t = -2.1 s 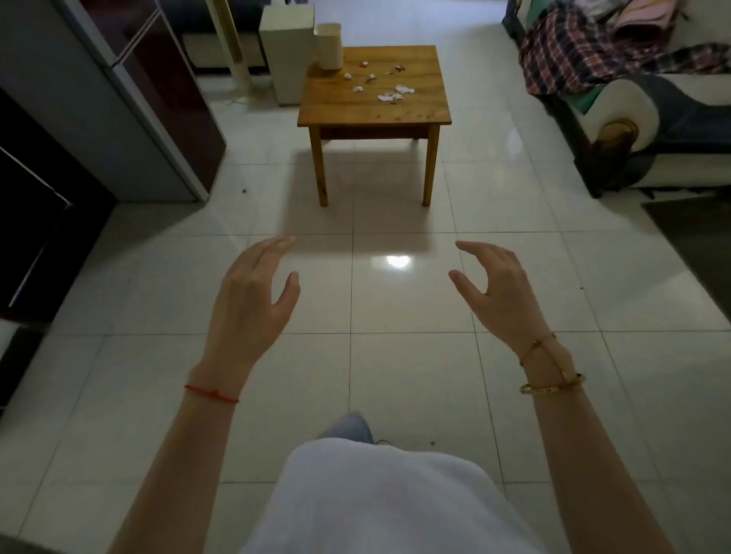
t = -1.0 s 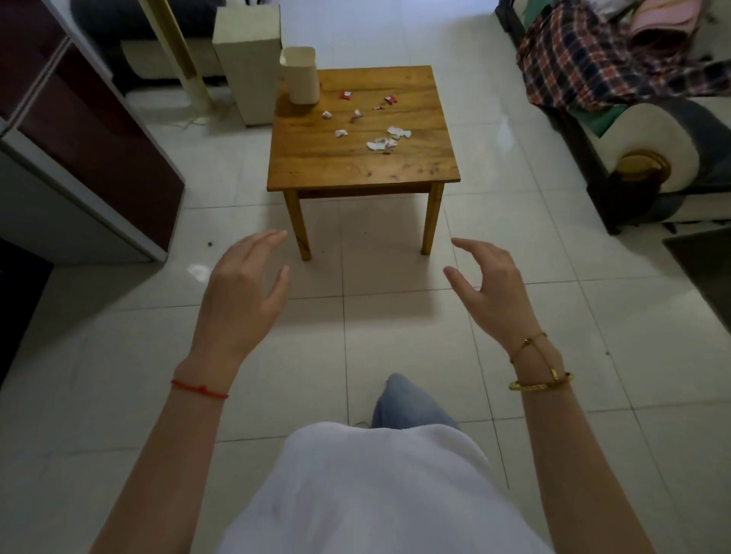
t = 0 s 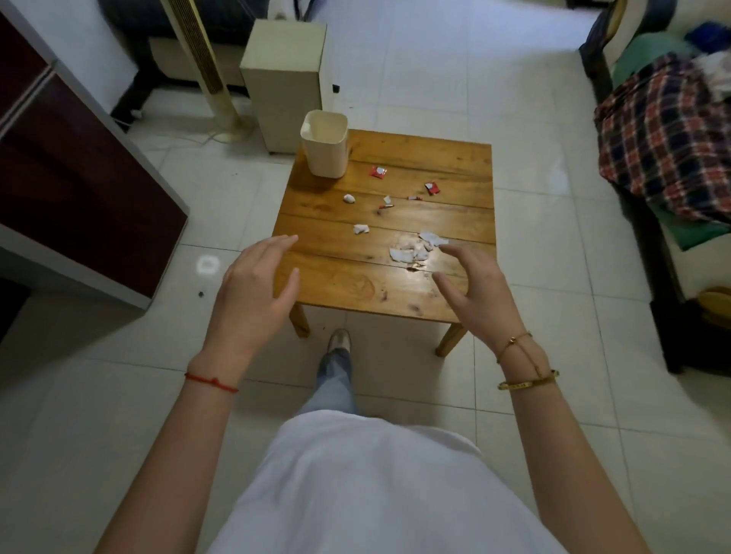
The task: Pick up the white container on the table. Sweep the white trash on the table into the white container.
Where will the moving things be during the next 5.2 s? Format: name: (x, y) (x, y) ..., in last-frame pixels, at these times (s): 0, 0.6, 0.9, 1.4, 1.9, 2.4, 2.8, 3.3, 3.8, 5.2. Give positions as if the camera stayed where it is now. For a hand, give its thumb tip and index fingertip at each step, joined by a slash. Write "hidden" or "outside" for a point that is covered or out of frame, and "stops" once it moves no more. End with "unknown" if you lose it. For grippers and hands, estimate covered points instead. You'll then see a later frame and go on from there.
white plastic container: (326, 144) (326, 144) (326, 144) (325, 144) (327, 151) (341, 180) (364, 231) (381, 299) (396, 332) (380, 352)
flat torn white tissue: (404, 255) (404, 255) (404, 255) (404, 255) (404, 255) (404, 255) (404, 255) (404, 255) (404, 255) (378, 314)
left hand: (294, 270)/(294, 237) (283, 111)/(283, 92) (295, 99)/(292, 87) (310, 130)/(299, 131) (308, 141)/(305, 142) (318, 170)/(311, 170) (342, 225)/(333, 220) (364, 305)/(361, 304) (375, 328)/(372, 325) (373, 346)/(368, 345)
right hand: (436, 274)/(441, 249) (385, 124)/(392, 111) (381, 105)/(386, 96) (376, 127)/(381, 120) (377, 144)/(382, 138) (388, 181)/(393, 174) (415, 224)/(420, 216) (432, 264)/(434, 255) (420, 265)/(420, 252) (393, 335)/(386, 321)

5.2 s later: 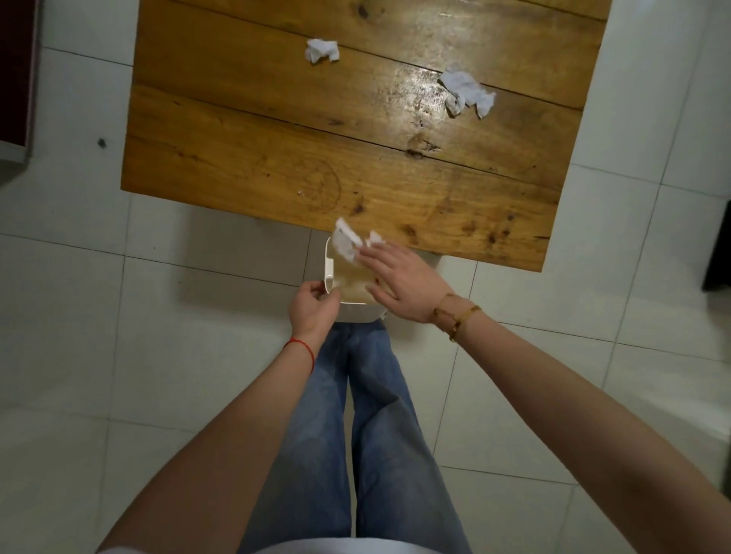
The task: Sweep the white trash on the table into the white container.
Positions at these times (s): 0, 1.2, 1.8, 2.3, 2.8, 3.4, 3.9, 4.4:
white plastic container: (352, 283) (358, 276) (334, 267) (310, 262) (288, 264) (255, 262) (275, 267) (266, 282)
large white tissue scrap: (466, 91) (370, 241) hidden hidden hidden hidden hidden hidden
small folded white tissue: (322, 50) (322, 50) (322, 50) (322, 50) (306, 44) (267, 223) hidden hidden
left hand: (335, 292)/(329, 285) (346, 286)/(336, 273) (297, 296)/(292, 276) (272, 282)/(266, 263) (251, 281)/(252, 263) (237, 274)/(237, 261) (240, 282)/(241, 265) (226, 302)/(231, 277)
right hand: (368, 284)/(360, 253) (377, 282)/(371, 256) (369, 240)/(364, 218) (333, 127)/(336, 93) (300, 76)/(305, 36) (258, 265)/(254, 227) (285, 229)/(295, 195) (286, 290)/(295, 261)

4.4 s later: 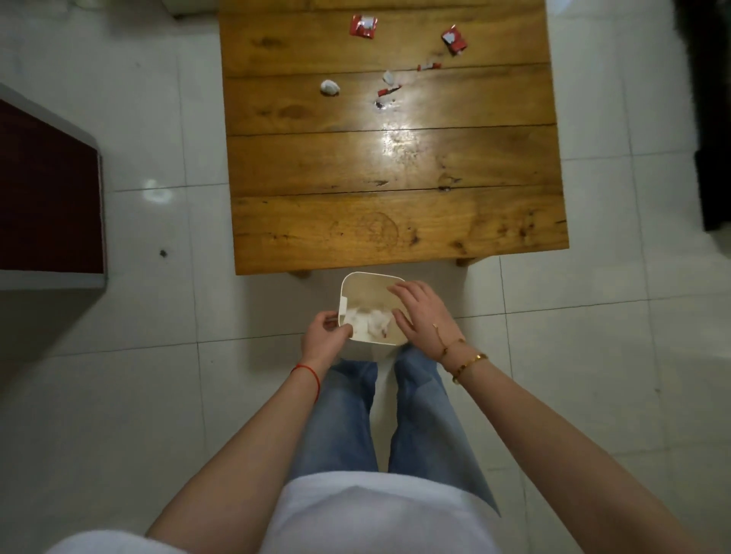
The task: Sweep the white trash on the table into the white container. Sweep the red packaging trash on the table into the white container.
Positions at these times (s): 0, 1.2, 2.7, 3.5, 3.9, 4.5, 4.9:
white plastic container: (371, 310) outside outside outside outside (574, 59) (572, 64)
red square wrapper: (455, 40) (455, 40) (455, 40) (455, 40) (455, 40) (439, 52) (517, 84)
left hand: (350, 331)/(342, 314) outside outside outside (681, 8)/(648, 26) (602, 70)/(580, 86) (596, 74)/(578, 83)
right hand: (394, 308)/(392, 286) outside outside outside outside (488, 36)/(460, 39) (570, 35)/(548, 56)

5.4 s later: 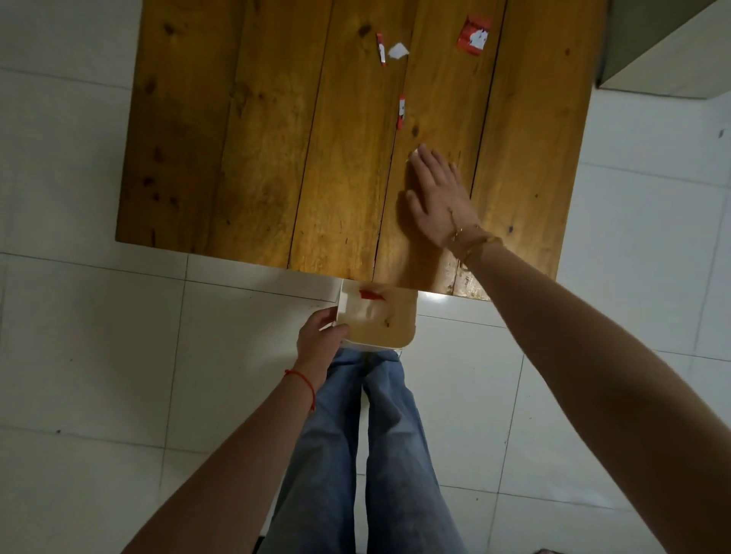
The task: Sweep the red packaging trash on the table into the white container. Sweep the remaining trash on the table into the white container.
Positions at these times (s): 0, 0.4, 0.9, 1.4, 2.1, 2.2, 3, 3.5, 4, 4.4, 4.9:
white plastic container: (377, 316) (373, 319) (375, 310) (376, 312) (376, 310) (374, 310) (374, 310) (365, 343) (428, 381) (567, 432) outside
thin red wrapper strip: (401, 112) (401, 112) (401, 112) (356, 242) hidden hidden hidden hidden hidden hidden hidden
thin red wrapper strip: (382, 48) (382, 48) (382, 48) (382, 48) (382, 48) (382, 48) (348, 237) hidden hidden hidden hidden
tiny white paper scrap: (397, 51) (397, 51) (397, 51) (397, 51) (397, 51) (397, 51) (364, 231) hidden hidden hidden hidden
tiny white paper scrap: (416, 152) (370, 270) hidden hidden hidden hidden hidden hidden hidden hidden hidden
left hand: (347, 334)/(345, 315) (349, 331)/(349, 312) (346, 324)/(341, 306) (348, 324)/(343, 308) (345, 321)/(340, 305) (346, 321)/(341, 303) (346, 321)/(344, 305) (342, 365)/(342, 344) (367, 419)/(370, 371) (485, 458)/(476, 376) outside
right hand: (410, 194)/(417, 154) (388, 307)/(373, 272) (404, 162)/(410, 120) (378, 273)/(359, 242) (398, 122)/(405, 77) (393, 97)/(400, 52) (373, 274)/(360, 240) (389, 344)/(376, 319) (496, 422)/(496, 377) outside/(729, 513) outside

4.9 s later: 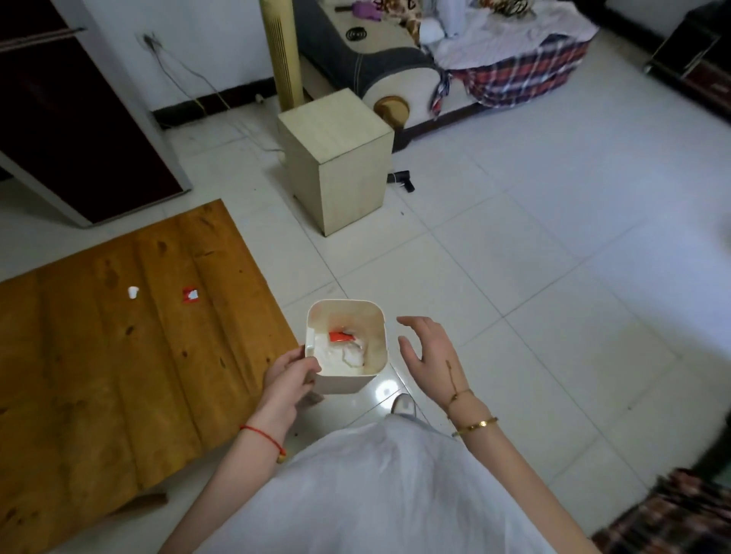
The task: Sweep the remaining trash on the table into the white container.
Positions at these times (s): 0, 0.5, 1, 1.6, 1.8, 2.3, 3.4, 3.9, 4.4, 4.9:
white plastic container: (346, 344) (384, 254) (314, 173) (261, 176) (261, 184) (271, 226) (270, 250) (262, 219) (241, 176) (189, 135)
left hand: (319, 367)/(312, 347) (366, 273)/(358, 263) (305, 192)/(296, 189) (275, 193)/(263, 195) (283, 196)/(272, 196) (290, 231)/(280, 236) (286, 249)/(280, 255) (283, 224)/(273, 228) (262, 188)/(250, 192) (210, 150)/(196, 147)
right hand: (403, 338)/(399, 321) (436, 243)/(429, 233) (338, 140)/(331, 136) (244, 140)/(234, 144) (229, 155)/(215, 162) (200, 230)/(187, 240) (275, 236)/(270, 248) (254, 203)/(244, 211) (229, 147)/(217, 150) (182, 118)/(169, 122)

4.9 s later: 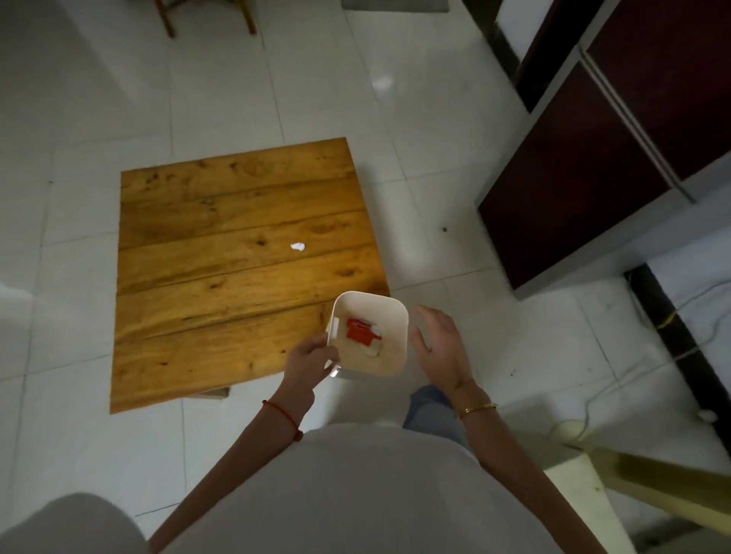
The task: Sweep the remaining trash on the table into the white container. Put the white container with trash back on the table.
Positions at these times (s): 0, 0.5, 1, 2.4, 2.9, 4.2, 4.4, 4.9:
white plastic container: (368, 334) (463, 251) (442, 208) (397, 238) (389, 239) (404, 188) (393, 182) (309, 206)
left hand: (335, 359)/(340, 341) (449, 279)/(443, 271) (437, 234)/(427, 228) (417, 248)/(406, 253) (407, 249)/(397, 255) (426, 200)/(416, 207) (413, 191)/(402, 204) (330, 214)/(318, 232)
right hand: (414, 327)/(417, 308) (510, 226)/(502, 210) (457, 174)/(443, 165) (323, 221)/(304, 223) (321, 238)/(306, 245) (410, 167)/(404, 177) (401, 162)/(395, 172) (316, 183)/(306, 191)

